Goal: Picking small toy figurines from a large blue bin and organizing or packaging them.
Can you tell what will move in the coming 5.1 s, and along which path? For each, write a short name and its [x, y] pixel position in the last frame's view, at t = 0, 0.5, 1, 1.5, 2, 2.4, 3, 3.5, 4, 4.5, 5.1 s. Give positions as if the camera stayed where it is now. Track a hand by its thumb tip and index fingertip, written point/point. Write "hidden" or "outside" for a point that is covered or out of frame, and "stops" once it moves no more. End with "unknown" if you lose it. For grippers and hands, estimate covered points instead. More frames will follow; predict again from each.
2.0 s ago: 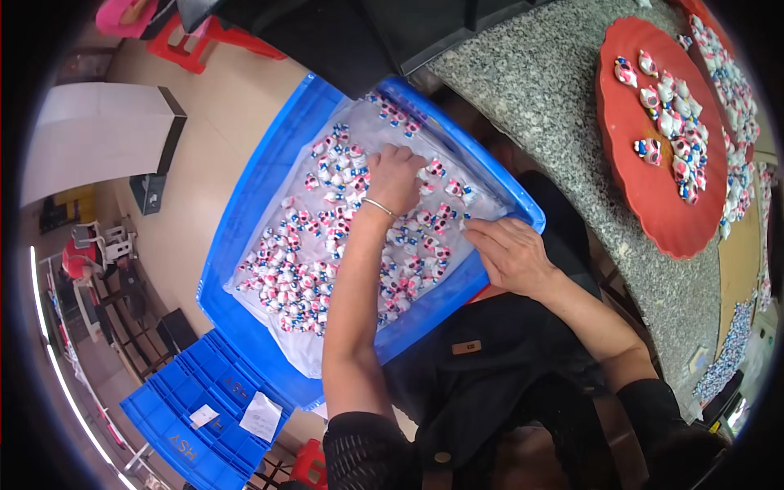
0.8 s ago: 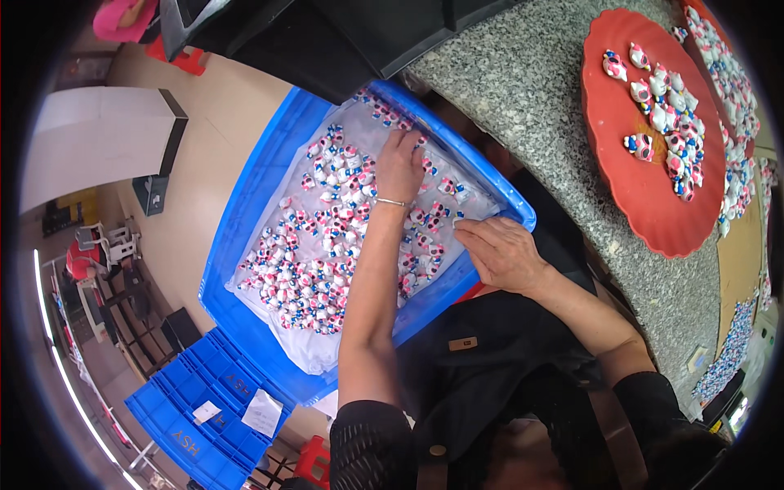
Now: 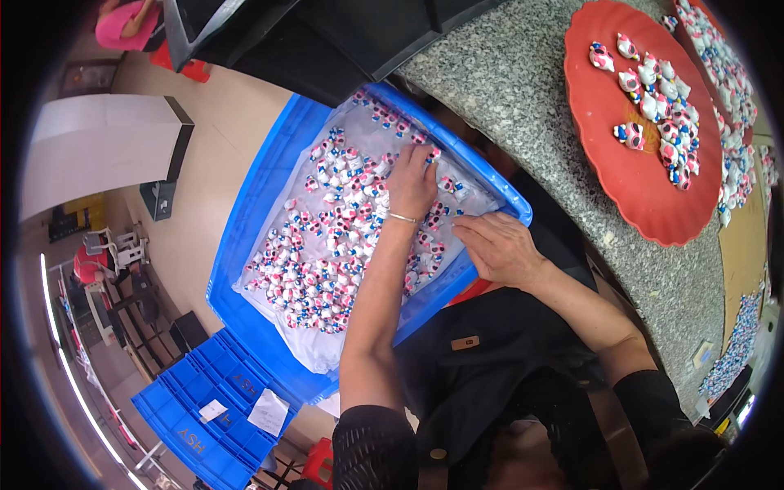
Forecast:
white, pink and blue cat figurine: hidden [445, 184] [444, 173] [448, 161] stops
white, pink and blue cat figurine: hidden hidden hidden hidden hidden hidden hidden hidden [458, 210] [458, 210] [474, 188]
left hand: [434, 167]/[430, 151] [443, 188]/[437, 177] [441, 182]/[438, 169] [452, 183]/[446, 177] [446, 197]/[445, 187] [459, 203]/[467, 186] [445, 194]/[439, 177] [462, 186]/[449, 171] [431, 161]/[426, 150] [440, 199]/[432, 191] [470, 195]/[469, 181]
right hand: [471, 244]/[457, 231] [470, 242]/[456, 229] [467, 242]/[455, 228] [469, 243]/[457, 230] [470, 256]/[461, 243] [468, 256]/[457, 243] [469, 258]/[460, 244] [469, 260]/[460, 246] [470, 261]/[462, 244] [472, 256]/[462, 244] [472, 265]/[461, 252]

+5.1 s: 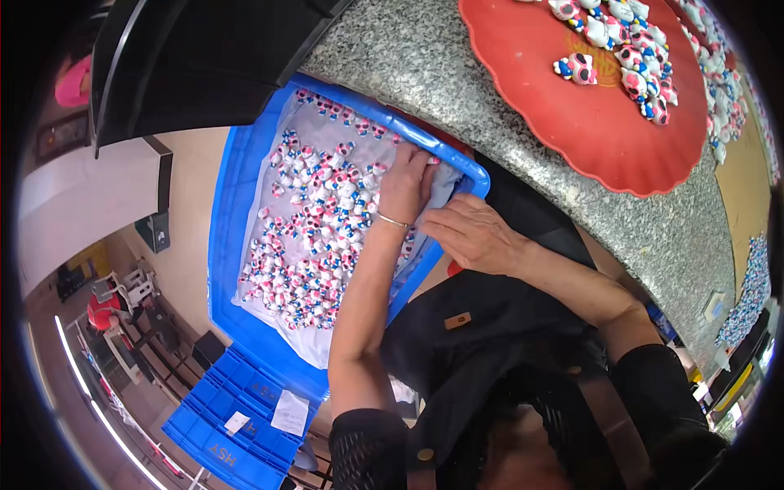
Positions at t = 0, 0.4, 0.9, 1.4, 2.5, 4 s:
white, pink and blue cat figurine: hidden hidden [416, 187] [457, 174] [440, 171] [440, 171]
left hand: [434, 167]/[430, 153] [414, 189]/[408, 179] [417, 191]/[417, 180] [459, 178]/[458, 173] [441, 183]/[441, 164] [389, 145]/[385, 127]
right hand: [444, 240]/[427, 230] [459, 241]/[446, 228] [464, 245]/[447, 230] [464, 252]/[439, 237] stops

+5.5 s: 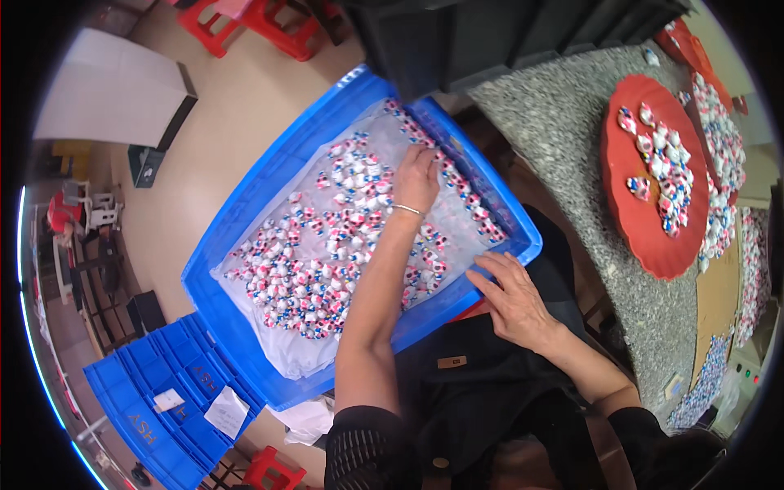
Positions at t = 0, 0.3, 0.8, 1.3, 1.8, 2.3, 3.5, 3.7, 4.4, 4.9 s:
white, pink and blue cat figurine: hidden hidden hidden hidden hidden hidden hidden [367, 143] [382, 152] [400, 146]
left hand: [431, 159]/[429, 149] [363, 146]/[357, 137] [377, 130]/[377, 115] [385, 125]/[383, 113] [398, 154]/[399, 141] [362, 138]/[358, 130] [388, 138]/[379, 125] [354, 136]/[351, 131] [388, 158]/[380, 148] [387, 149]/[375, 135]
right hand: [494, 300]/[470, 273] [456, 273]/[433, 253] [420, 215]/[408, 196] [444, 200]/[431, 179] [441, 193]/[433, 169] [440, 194]/[430, 169] [429, 202]/[423, 183] [430, 199]/[424, 178] [428, 198]/[422, 179] [431, 194]/[425, 172]

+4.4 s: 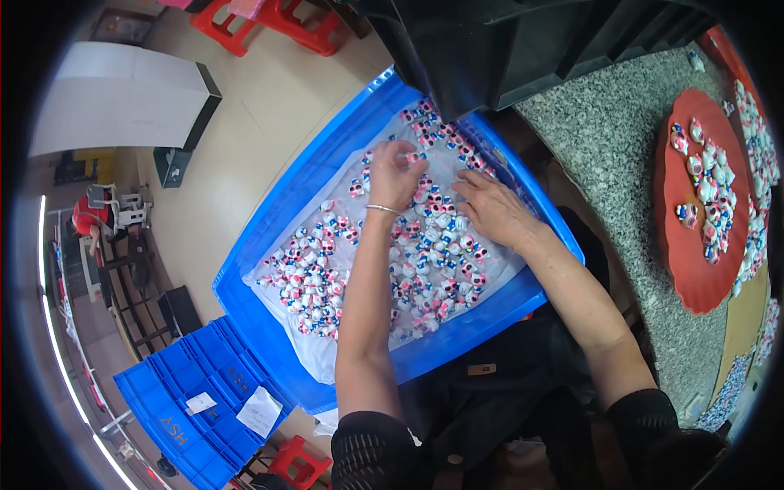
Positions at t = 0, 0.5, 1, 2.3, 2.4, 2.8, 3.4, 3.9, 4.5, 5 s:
white, pink and blue cat figurine: [413, 158] [431, 152] [431, 152] [431, 152] [431, 152] [431, 152] [431, 152] [431, 152] hidden hidden
left hand: [420, 164]/[411, 153] [419, 154]/[405, 140] [411, 188]/[411, 168] [397, 180]/[396, 176] [397, 181]/[395, 177] [394, 185]/[396, 181] [398, 183]/[399, 178] [431, 181]/[417, 173] [451, 176]/[450, 167] [421, 196]/[419, 186]
right hand: [463, 208]/[456, 187] [466, 203]/[459, 179] [465, 202]/[458, 181] [471, 201]/[465, 180] [471, 202]/[464, 181] [471, 202]/[463, 182] [472, 204]/[463, 186] [470, 203]/[462, 185] [468, 203]/[461, 184] [476, 199]/[455, 171]

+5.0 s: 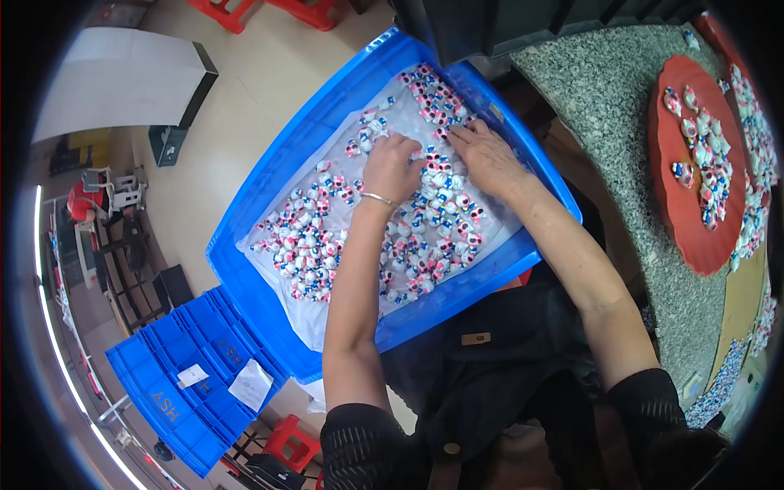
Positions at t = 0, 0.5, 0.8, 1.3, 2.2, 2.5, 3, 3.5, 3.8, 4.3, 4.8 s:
white, pink and blue cat figurine: [416, 156] [443, 148] [453, 141] [449, 141] hidden hidden hidden hidden hidden hidden hidden
white, pink and blue cat figurine: hidden hidden hidden hidden hidden [435, 153] [428, 145] [432, 130] [424, 129] [451, 150] [470, 164]
left hand: [416, 158]/[414, 148] [446, 157]/[448, 142] [450, 153]/[455, 139] [438, 155]/[420, 148] [431, 154]/[426, 147] [428, 160]/[426, 147] [426, 158]/[428, 138] [434, 136]/[429, 121] [424, 139]/[420, 123] [448, 156]/[445, 132] [468, 172]/[471, 157]
right hand: [471, 162]/[450, 135] [469, 143]/[456, 126] [477, 152]/[461, 134] [491, 172]/[473, 152] [487, 183]/[466, 159] [478, 185]/[458, 163] [470, 176]/[460, 162] [473, 179]/[467, 168] [471, 179]/[465, 166] [495, 190]/[489, 171] [500, 221]/[496, 198]

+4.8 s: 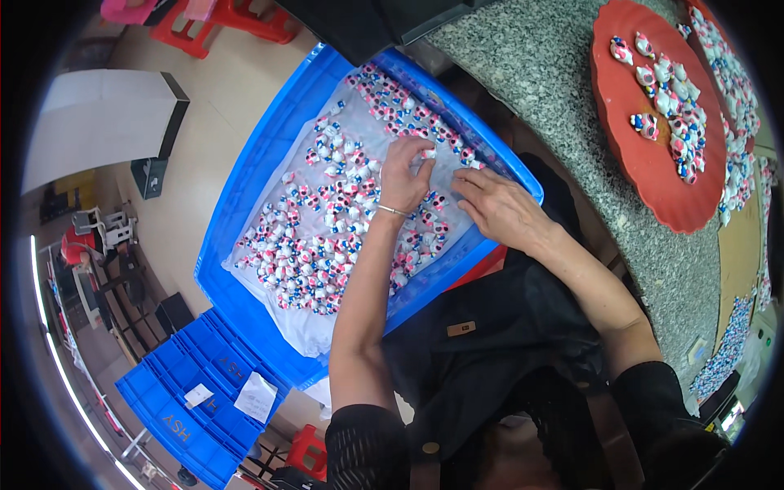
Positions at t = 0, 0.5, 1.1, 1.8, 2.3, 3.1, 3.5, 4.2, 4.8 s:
white, pink and blue cat figurine: hidden [413, 172] [413, 169] [459, 172] [459, 172] [459, 172] [459, 172] hidden hidden
left hand: [427, 161]/[427, 146] [380, 159]/[379, 150] [416, 178]/[417, 162] [423, 163]/[415, 150] [404, 164]/[391, 151] [416, 173]/[413, 163] [410, 177]/[406, 165] [465, 200]/[470, 185] [386, 188]/[382, 173]
right hand: [463, 205]/[456, 183] [465, 203]/[458, 184] [466, 206]/[460, 189] [477, 229]/[473, 216] unknown

